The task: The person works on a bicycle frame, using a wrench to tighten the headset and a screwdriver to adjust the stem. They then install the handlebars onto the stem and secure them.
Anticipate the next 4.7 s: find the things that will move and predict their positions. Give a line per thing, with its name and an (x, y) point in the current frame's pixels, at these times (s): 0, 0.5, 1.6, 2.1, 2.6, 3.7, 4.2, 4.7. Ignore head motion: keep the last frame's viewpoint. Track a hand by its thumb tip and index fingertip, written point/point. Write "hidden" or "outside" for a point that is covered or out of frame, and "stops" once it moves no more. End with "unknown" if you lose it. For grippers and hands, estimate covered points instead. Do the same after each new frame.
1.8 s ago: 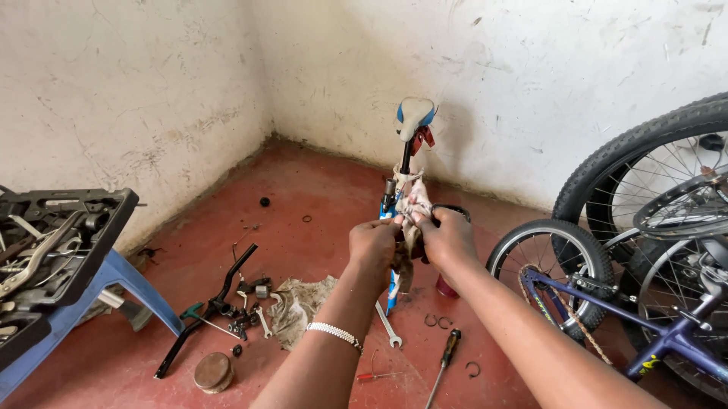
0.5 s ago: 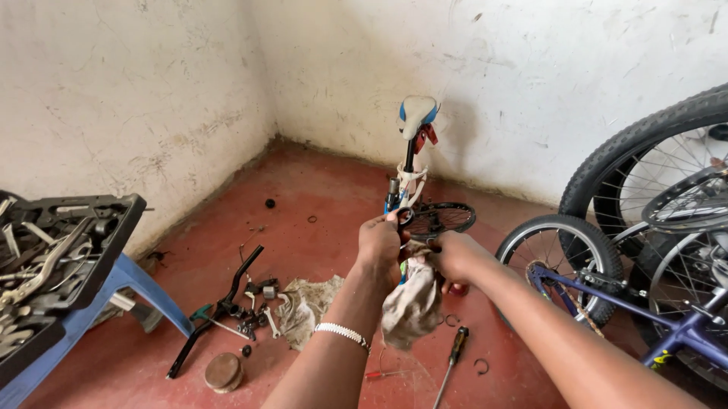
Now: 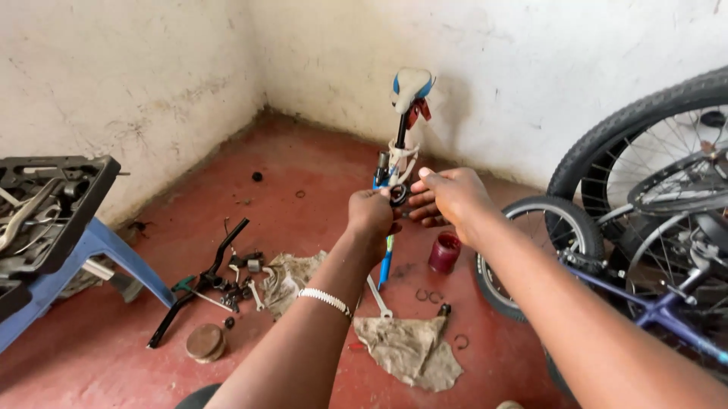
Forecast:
small black headset ring: (397, 195) (400, 197) (408, 184) (415, 188) (416, 162) (389, 147) stops
left hand: (383, 190)/(394, 196) (393, 190)/(399, 200) (401, 178)/(403, 190) (406, 182)/(405, 191) (360, 183)/(361, 194) (387, 195)/(386, 196) (390, 198)/(391, 200) (390, 202)/(392, 204)
right hand: (424, 172)/(417, 189) (402, 207)/(403, 191) (410, 202)/(407, 181) (410, 205)/(409, 183) (413, 177)/(417, 162) (390, 154)/(391, 146) stops

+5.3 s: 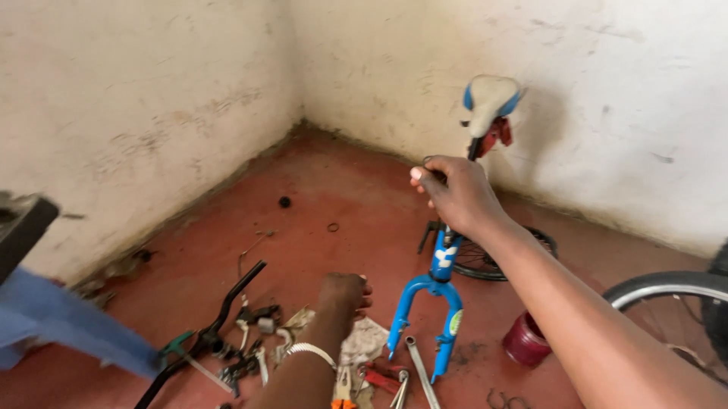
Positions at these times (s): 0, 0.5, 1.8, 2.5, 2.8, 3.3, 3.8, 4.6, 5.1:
round brown jar: outside outside (346, 290) (359, 285) (348, 288) (327, 293) (313, 289) (322, 296) (315, 299)
round brown jar lid: outside outside (340, 281) (321, 308) (319, 299) (325, 314) (314, 306) hidden hidden
left hand: (361, 278)/(365, 288) (209, 343)/(193, 342) (350, 276)/(335, 271) (299, 271)/(330, 298) (303, 256)/(316, 278) (309, 264)/(306, 284) (295, 253)/(295, 279) (311, 272)/(304, 279) (304, 264)/(311, 294)
right hand: (418, 177)/(418, 186) (276, 316)/(279, 330) (359, 273)/(354, 284) (366, 262)/(361, 271) (358, 273)/(352, 278) (320, 255)/(327, 276) (311, 269)/(324, 263) (306, 271)/(316, 273) (309, 272)/(312, 282)

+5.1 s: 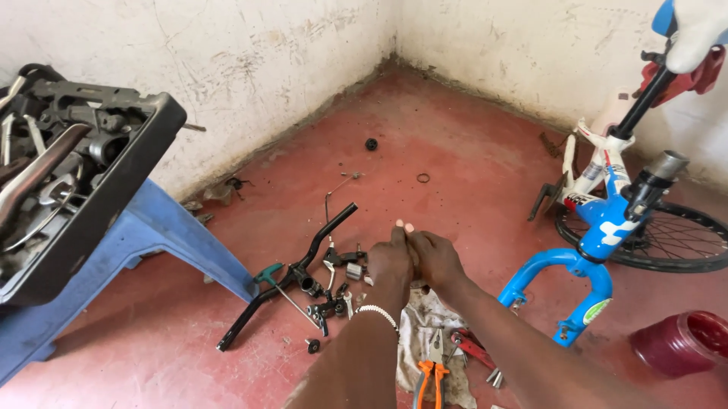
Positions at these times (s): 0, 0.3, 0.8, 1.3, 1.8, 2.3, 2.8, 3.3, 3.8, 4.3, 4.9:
dirty off-white rag: (428, 329) (428, 329) (428, 329) (428, 329) (428, 329) (389, 299) (401, 307) (425, 307) (417, 279) outside outside
round brown jar: (412, 261) (406, 267) (296, 321) (287, 331) (278, 341) stops
round brown jar lid: hidden hidden (292, 316) (283, 328) (274, 337) stops
black handlebar: (293, 273) (293, 273) (293, 273) (293, 273) (293, 273) (299, 265) (339, 171) (361, 229) (371, 262) (388, 318) (401, 407)
large silver wrench: (525, 346) (525, 346) (525, 346) (525, 346) (525, 346) (525, 346) (525, 346) (525, 346) (525, 346) (525, 346) (518, 363)
left hand: (410, 222)/(408, 255) (401, 229)/(400, 256) (274, 290)/(279, 311) (270, 298)/(272, 311) (312, 294)/(309, 281) (322, 274)/(316, 271) (364, 164)/(356, 177) (364, 167)/(361, 185) (368, 203)/(367, 224) (403, 271)/(387, 281) (434, 394)/(424, 380)
right hand: (409, 231)/(407, 243) (401, 235)/(400, 253) (357, 277)/(356, 282) (374, 268)/(359, 248) (358, 264)/(351, 259) (397, 269)/(391, 266) (430, 286)/(418, 276) (435, 291)/(430, 281) (428, 256)/(421, 260) (466, 372)/(460, 345) outside/(544, 408)

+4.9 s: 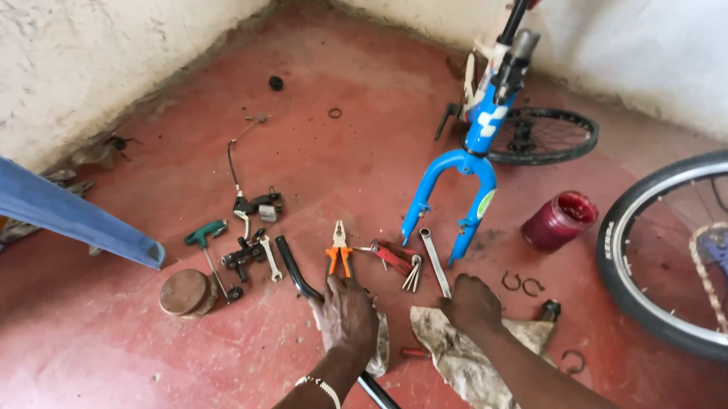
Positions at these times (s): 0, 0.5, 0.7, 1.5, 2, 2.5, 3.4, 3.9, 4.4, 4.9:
beige stained rag: (469, 361) (469, 361) (561, 382) (630, 353) (602, 342) (602, 342) hidden hidden hidden hidden
large silver wrench: (437, 265) (430, 274) (420, 260) (428, 304) (401, 255) (362, 240) (299, 208) outside outside outside
black and yellow screwdriver: (549, 311) (549, 311) (549, 311) (549, 311) (453, 299) (401, 253) (325, 226) outside outside outside
small red screwdriver: (414, 353) hidden hidden hidden (403, 278) (371, 246) (308, 218) outside outside outside
left hand: (358, 302)/(349, 293) (444, 295)/(425, 301) (432, 294)/(436, 285) (431, 337)/(422, 338) (408, 289)/(409, 293) (384, 250)/(379, 259) (319, 219)/(333, 225) outside outside outside
right hand: (445, 303)/(459, 295) (444, 308)/(446, 322) (472, 334)/(480, 313) (547, 323)/(577, 340) (436, 302)/(449, 305) (400, 247)/(405, 256) (327, 217)/(323, 217) outside outside (4, 12)/(43, 70)

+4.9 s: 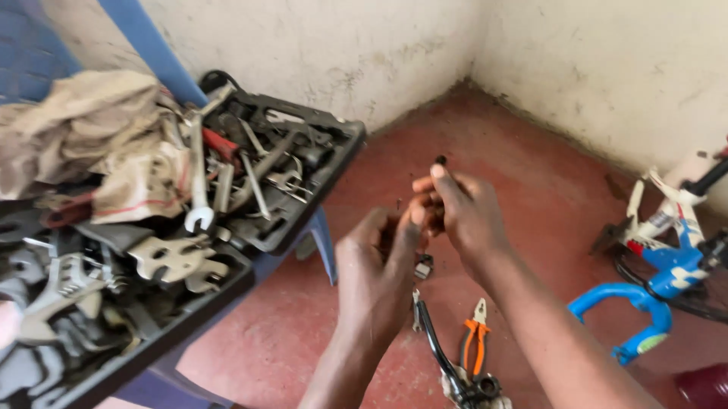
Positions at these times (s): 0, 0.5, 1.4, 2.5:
dirty off-white rag: (478, 398) (478, 398) (476, 396) (464, 333)
black handlebar: (458, 389) (458, 389) (460, 343) (406, 355)
left hand: (411, 215)/(421, 236) (451, 383)/(439, 393) (442, 331)/(443, 336) (377, 346)/(387, 353)
right hand: (430, 172)/(417, 193) (499, 361)/(508, 375) outside/(500, 401) (482, 330)/(484, 326)

